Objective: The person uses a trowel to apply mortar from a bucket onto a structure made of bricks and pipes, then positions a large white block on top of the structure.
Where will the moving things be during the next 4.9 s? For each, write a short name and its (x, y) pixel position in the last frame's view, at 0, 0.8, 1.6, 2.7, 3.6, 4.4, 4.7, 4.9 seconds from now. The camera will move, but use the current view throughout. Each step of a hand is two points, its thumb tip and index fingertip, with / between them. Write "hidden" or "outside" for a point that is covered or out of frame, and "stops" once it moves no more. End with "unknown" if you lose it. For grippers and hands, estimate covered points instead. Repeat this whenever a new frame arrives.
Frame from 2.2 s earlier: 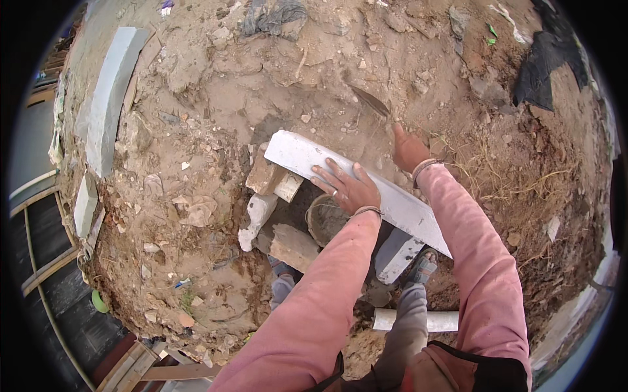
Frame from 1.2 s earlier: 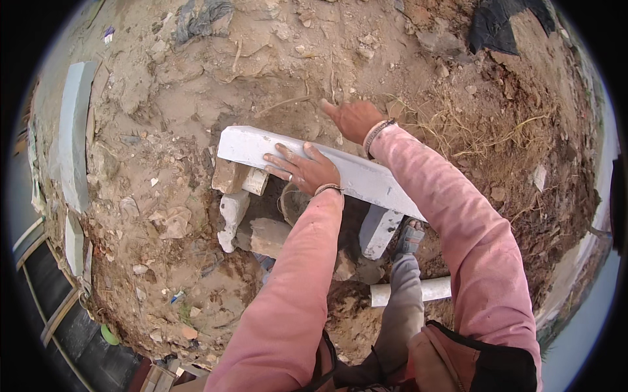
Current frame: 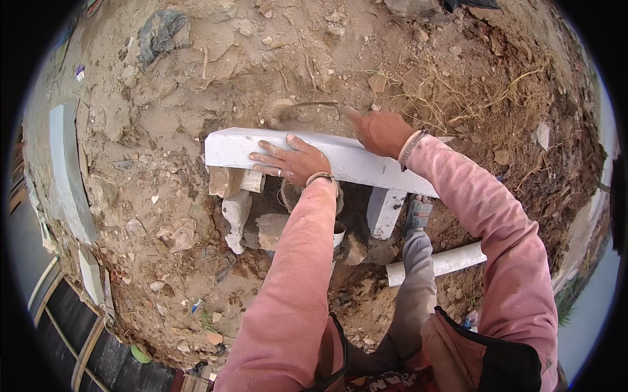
steel trowel with wooden handle: (316, 104) (401, 117) (413, 125) (460, 288) (325, 182) (341, 184) (346, 178) (345, 186)
mortar bucket: (289, 195) (289, 195) (289, 195) (289, 195) (289, 195) (304, 210) stops
left hand: (292, 137)/(261, 145) (289, 136)/(258, 143) (279, 139)/(250, 148) (282, 143)/(257, 133) (288, 216)/(275, 207) (313, 200)/(304, 186) (316, 201)/(308, 185) (309, 205)/(304, 188)
right hand: (369, 129)/(357, 112) (438, 144)/(427, 127) (449, 151)/(445, 142) (441, 308)/(449, 302) (340, 207)/(340, 193) (369, 206)/(368, 197) (363, 192)/(366, 188) (353, 200)/(355, 194)

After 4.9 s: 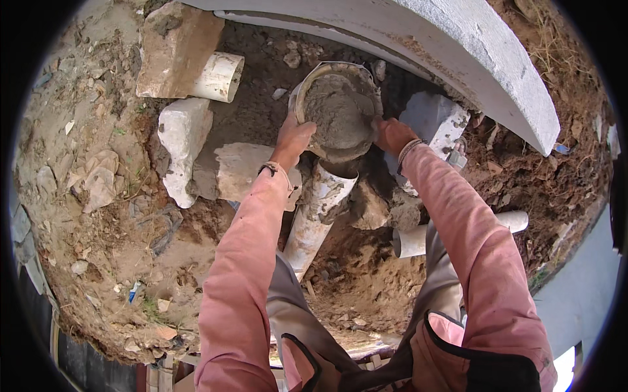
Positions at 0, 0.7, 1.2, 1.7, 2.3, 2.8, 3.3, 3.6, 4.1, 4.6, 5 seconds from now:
steel trowel with wooden handle: (367, 110) (362, 165) hidden hidden (389, 138) (445, 213) outside (462, 150) (460, 131) (427, 233) (551, 161)
mortar bucket: (338, 112) (315, 125) (289, 153) (294, 167) (364, 176) (359, 175) (364, 193) (374, 179) (426, 188) (451, 219) (403, 187)
left hand: (313, 128)/(305, 103) (280, 180)/(273, 152) (271, 215)/(259, 191) (282, 220)/(264, 193) (323, 244)/(290, 185) (311, 251)/(284, 201) (323, 257)/(297, 210) (338, 246)/(311, 200) (379, 250)/(332, 178) (380, 288)/(350, 212) (353, 249)/(313, 191)
right hand: (378, 132)/(380, 124) (406, 203)/(404, 180) unknown

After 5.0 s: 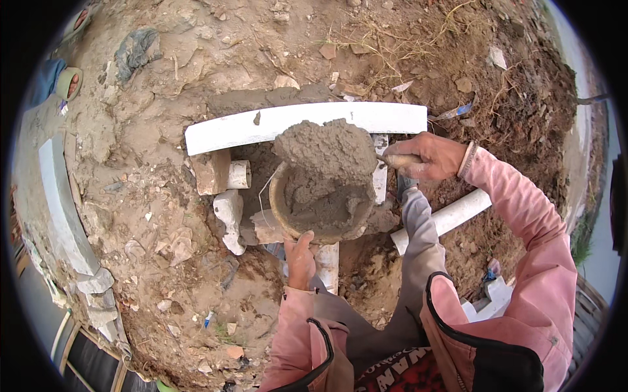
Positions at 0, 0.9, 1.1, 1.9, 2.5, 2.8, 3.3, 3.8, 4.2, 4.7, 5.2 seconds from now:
steel trowel with wooden handle: (353, 157) (354, 187) (361, 156) (349, 204) (396, 77) (410, 88) (314, 72) (254, 75) (254, 73) (356, 77) (416, 85)
mortar bucket: (322, 201) (344, 185) (338, 192) (338, 203) (329, 214) (328, 220) (318, 230) (312, 231) (313, 232) (323, 224) (310, 231)
left hand: (310, 235)/(291, 217) (334, 221)/(316, 204) (336, 223)/(311, 201) (326, 243)/(308, 223) (321, 253)/(300, 234) (318, 258)/(300, 243) (312, 266)/(299, 253) (309, 269)/(298, 258) (310, 270)/(299, 259) (312, 268)/(298, 253) (311, 270)/(291, 253)
right hand: (407, 172)/(385, 157) (386, 209)/(377, 193) (395, 191)/(388, 176) (409, 217)/(393, 203) (444, 94)/(438, 84) (417, 79)/(420, 74) (292, 59)/(289, 54) (228, 78)/(226, 73) (257, 83)/(260, 77) (365, 86)/(371, 83) (457, 140)/(458, 125)

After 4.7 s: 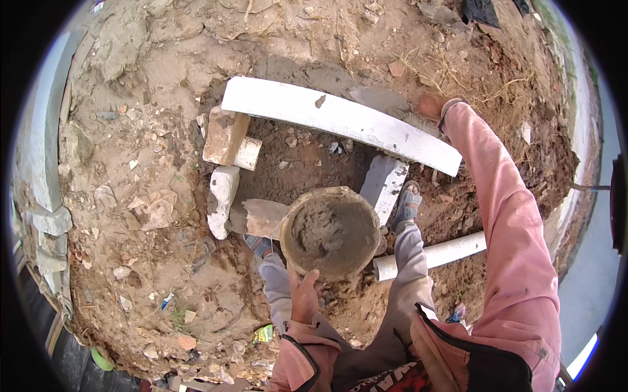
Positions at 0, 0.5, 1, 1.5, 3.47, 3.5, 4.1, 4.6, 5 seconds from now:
steel trowel with wooden handle: (381, 100) (444, 131) (405, 153) (356, 170) (255, 313) stops
mortar bucket: (330, 234) (326, 239) (319, 378) outside (270, 356) (269, 355) (268, 334) (268, 325) (293, 303)
pale flat stone fragment: (126, 303) (126, 303) (126, 303) (126, 303) (167, 338) (172, 329) hidden hidden hidden
small whitish stone chunk: (105, 196) (105, 196) (105, 196) (105, 196) (105, 196) (105, 196) (105, 196) (128, 230) (203, 174)
left hand: (309, 277)/(293, 258) (316, 281)/(294, 257) outside/(268, 371) outside (284, 382)/(279, 371) (283, 382)/(278, 371) (277, 365)/(274, 356) (281, 357)/(278, 348) (304, 344)/(301, 334)
right hand: (405, 114)/(410, 113) (488, 191)/(491, 180) (427, 359)/(441, 335) outside/(422, 389) (166, 345)/(153, 342) (169, 339)/(154, 335) (164, 232)/(152, 228) (117, 271)/(109, 262) (175, 217)/(162, 211)

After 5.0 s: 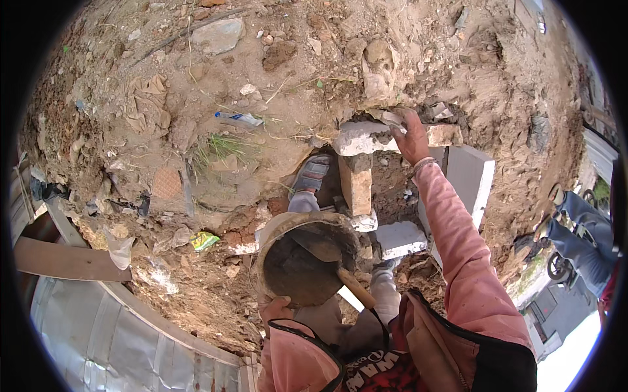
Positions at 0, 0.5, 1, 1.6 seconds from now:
mortar bucket: (307, 259) (304, 257) (292, 255) (299, 250)
flat grey stone: (218, 35) (202, 37) (207, 18) (371, 121)
left hand: (283, 301)/(281, 289) (285, 299)/(273, 276) (278, 293)/(268, 270) (275, 290)/(264, 268)
right hand: (395, 126)/(397, 109) (201, 49)/(229, 30) (213, 33)/outside (381, 124)/(392, 121)

